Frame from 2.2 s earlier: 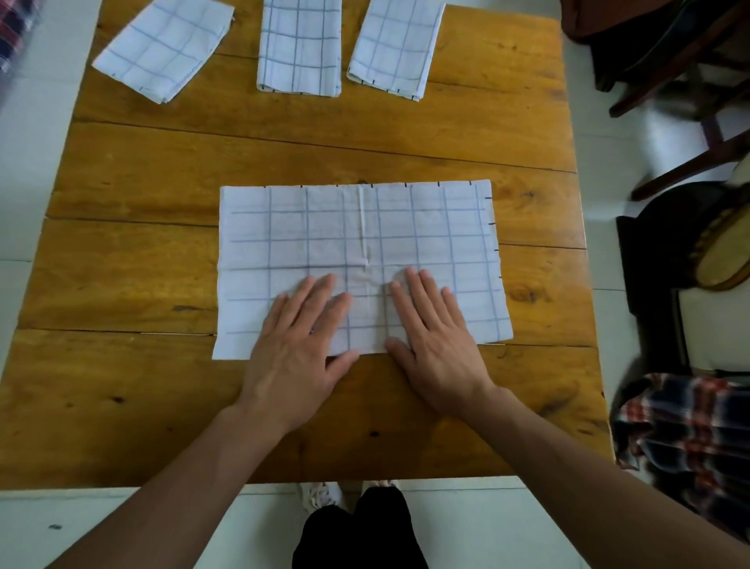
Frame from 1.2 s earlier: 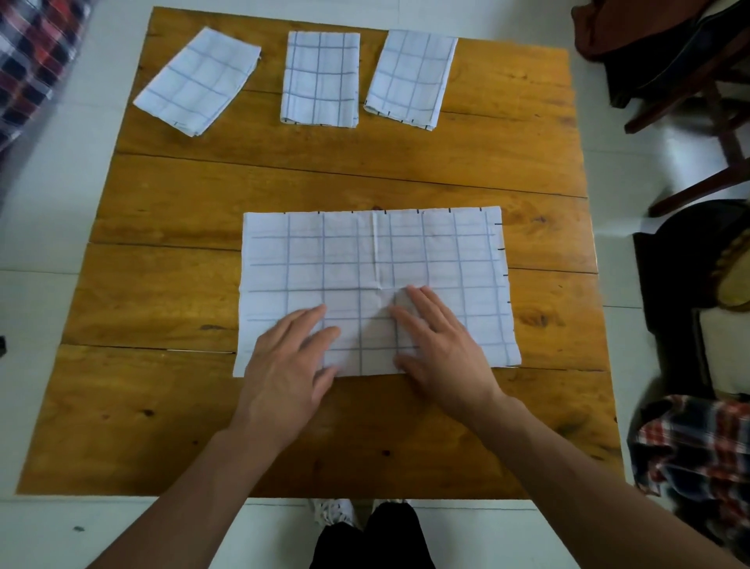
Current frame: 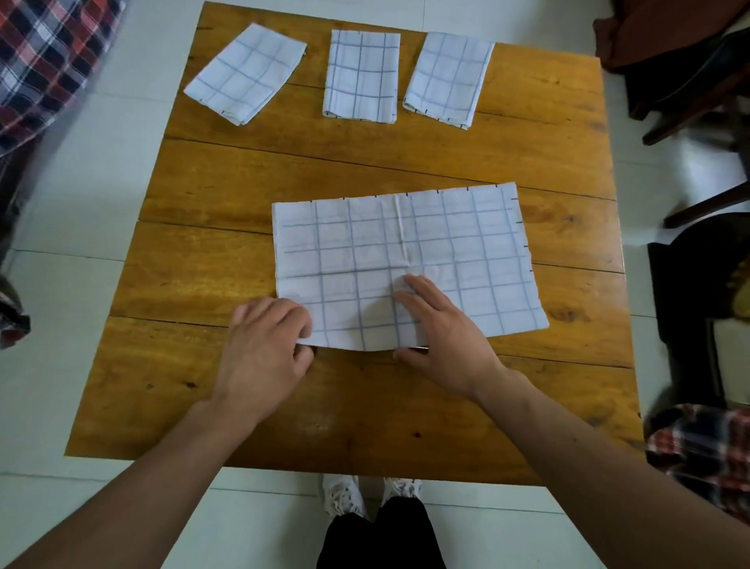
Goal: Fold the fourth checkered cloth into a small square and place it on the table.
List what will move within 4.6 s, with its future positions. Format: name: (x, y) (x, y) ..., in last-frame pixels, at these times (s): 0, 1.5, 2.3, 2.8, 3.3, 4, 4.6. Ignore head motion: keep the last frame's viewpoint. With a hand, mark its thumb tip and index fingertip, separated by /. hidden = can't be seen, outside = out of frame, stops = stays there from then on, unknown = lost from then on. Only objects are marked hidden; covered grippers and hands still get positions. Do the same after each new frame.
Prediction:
white checkered cloth: (405, 267) (428, 308) (420, 308) (418, 304) (417, 242) stops
left hand: (298, 349)/(302, 339) (372, 415)/(370, 414) (341, 362)/(353, 327) (354, 336)/(361, 316) (343, 265)/(348, 277) (363, 276)/(344, 265) (350, 283)/(326, 262)
right hand: (392, 349)/(396, 285) (491, 386)/(490, 345) (485, 351)/(486, 322) (495, 329)/(489, 309) (498, 282)/(501, 292) (489, 267)/(493, 283) (496, 285)/(497, 286)

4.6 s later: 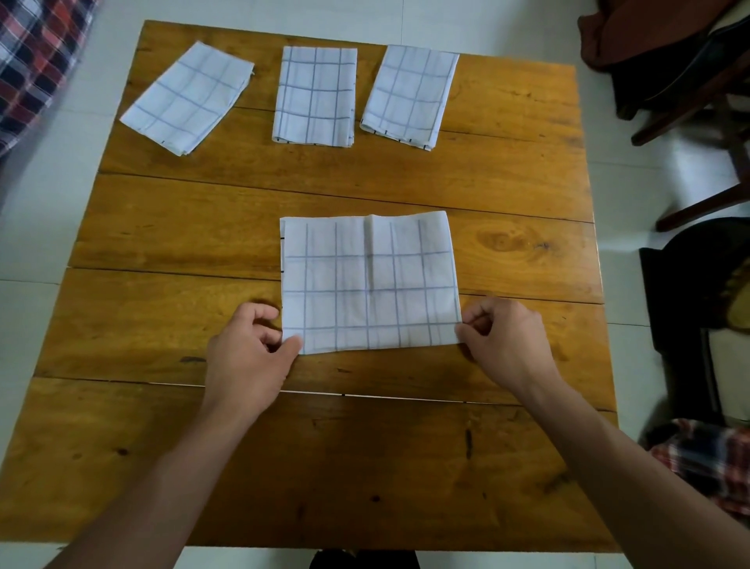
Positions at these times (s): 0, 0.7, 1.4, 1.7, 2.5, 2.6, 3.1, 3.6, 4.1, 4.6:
white checkered cloth: (369, 282) (364, 285) (367, 284) (366, 285) (366, 287) (365, 287) (365, 284) (332, 301) (354, 329) (338, 359)
left hand: (300, 330)/(275, 306) (296, 344)/(297, 316) (376, 349)/(377, 308) (328, 348)/(329, 307) (325, 369)/(319, 317) (327, 376)/(318, 323) (290, 340)/(304, 315) (294, 360)/(297, 332) (279, 395)/(278, 364) (267, 424)/(271, 422)
right hand: (462, 325)/(462, 326) (381, 333)/(391, 268) (394, 346)/(401, 268) (415, 346)/(419, 248) (407, 335)/(413, 271) (407, 339)/(415, 272) (408, 338)/(418, 255) (344, 391)/(342, 316) (383, 379)/(373, 372) (389, 387)/(384, 358)

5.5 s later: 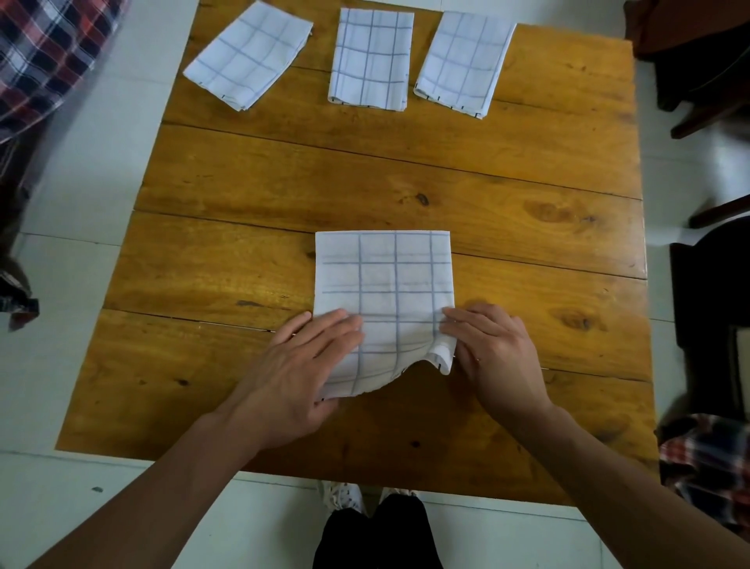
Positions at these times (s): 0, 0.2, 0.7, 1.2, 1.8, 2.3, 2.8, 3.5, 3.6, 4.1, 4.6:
white checkered cloth: (384, 307) (384, 307) (385, 304) (381, 277) (381, 276) (385, 275) (383, 272) (382, 278) (382, 278) (386, 275) (405, 261)
left hand: (340, 402)/(361, 331) (338, 400)/(351, 325) (327, 341)/(331, 319) (328, 303)/(308, 274) (333, 298)/(298, 242) (329, 303)/(333, 284) (345, 317)/(362, 269) (350, 324)/(381, 266) (358, 330)/(381, 281) (347, 322)/(373, 287) (358, 287)/(369, 282)
right hand: (455, 339)/(445, 327) (453, 338)/(446, 326) (455, 335)/(450, 321) (454, 305)/(458, 316) (451, 289)/(454, 298) (452, 289)/(458, 296) (379, 311)/(370, 261) (413, 311)/(415, 245) (417, 317)/(408, 260) (414, 323)/(428, 240) (435, 281)/(434, 282)

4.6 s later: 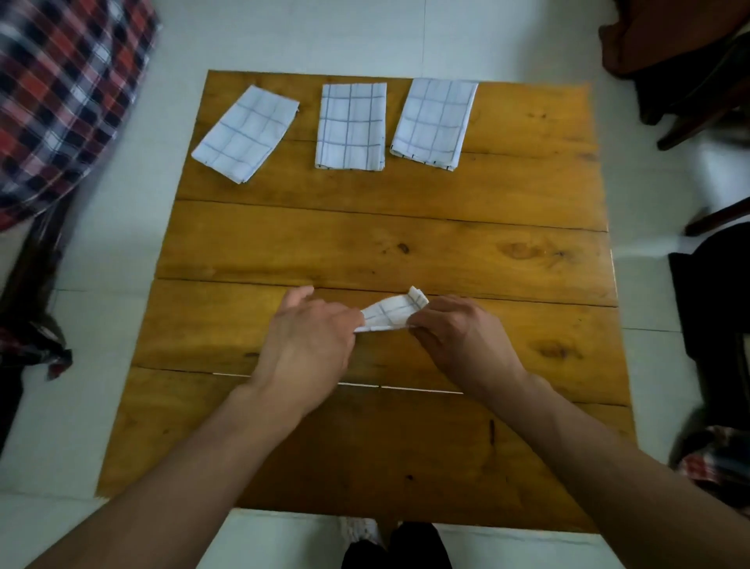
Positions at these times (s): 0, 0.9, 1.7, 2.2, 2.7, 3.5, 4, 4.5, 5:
white checkered cloth: (384, 312) hidden hidden hidden hidden outside outside outside (535, 134)

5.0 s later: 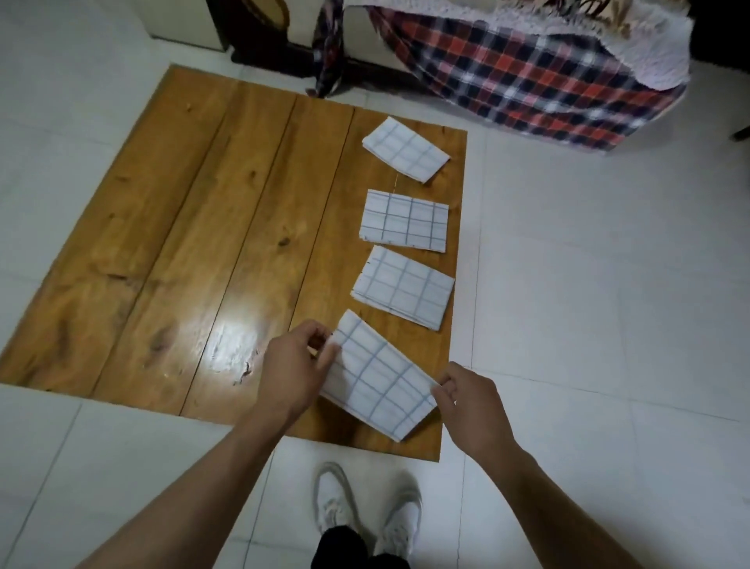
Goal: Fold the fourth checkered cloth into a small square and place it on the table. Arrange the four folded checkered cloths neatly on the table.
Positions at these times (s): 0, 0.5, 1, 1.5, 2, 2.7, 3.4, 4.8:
white checkered cloth: (375, 375) (370, 381) (370, 381) (370, 381) (370, 381) (370, 381) (370, 375) (341, 353)
white checkered cloth: (403, 287) (403, 287) (403, 287) (403, 287) (403, 287) (403, 287) (402, 287) (356, 278)
left hand: (335, 341)/(333, 342) (316, 327)/(312, 315) (440, 245)/(423, 235) (653, 244)/(601, 221) (491, 185)/(454, 175) (458, 366)/(434, 374) (434, 389)/(389, 378) (397, 333)/(363, 340)
right hand: (432, 383)/(434, 389) (432, 353)/(435, 326) (708, 241)/(681, 193) outside (720, 34)/outside (499, 196)/(454, 186) (428, 322)/(394, 306) (396, 305)/(354, 294)

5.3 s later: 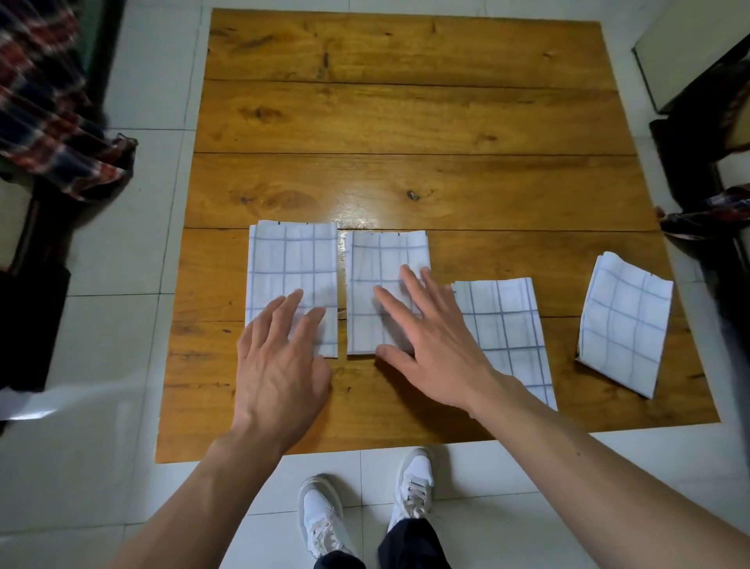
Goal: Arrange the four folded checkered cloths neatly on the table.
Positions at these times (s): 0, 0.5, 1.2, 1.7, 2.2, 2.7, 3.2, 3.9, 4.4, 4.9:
white cloth with darker checks: (504, 338) (500, 345) (493, 323) (484, 283) (480, 284) (481, 282) (484, 278) (475, 279) stops
white checkered cloth: (625, 323) (625, 323) (625, 323) (625, 323) (625, 323) (625, 323) (622, 319) (577, 278) (567, 278) (565, 276)
left hand: (317, 363)/(316, 316) (431, 339)/(424, 304) (436, 350)/(422, 309) (433, 348)/(419, 308) (435, 341)/(422, 302) (461, 334)/(448, 298) (529, 334)/(521, 291) (516, 337)/(508, 300) (520, 334)/(512, 294) (524, 331)/(515, 292)
right hand: (375, 344)/(377, 283) (479, 407)/(474, 340) (471, 394)/(470, 319) (463, 342)/(460, 279) (467, 335)/(460, 277) (505, 323)/(504, 268) (585, 362)/(602, 309) (556, 322)/(555, 273) (550, 327)/(544, 278) (550, 325)/(547, 273)

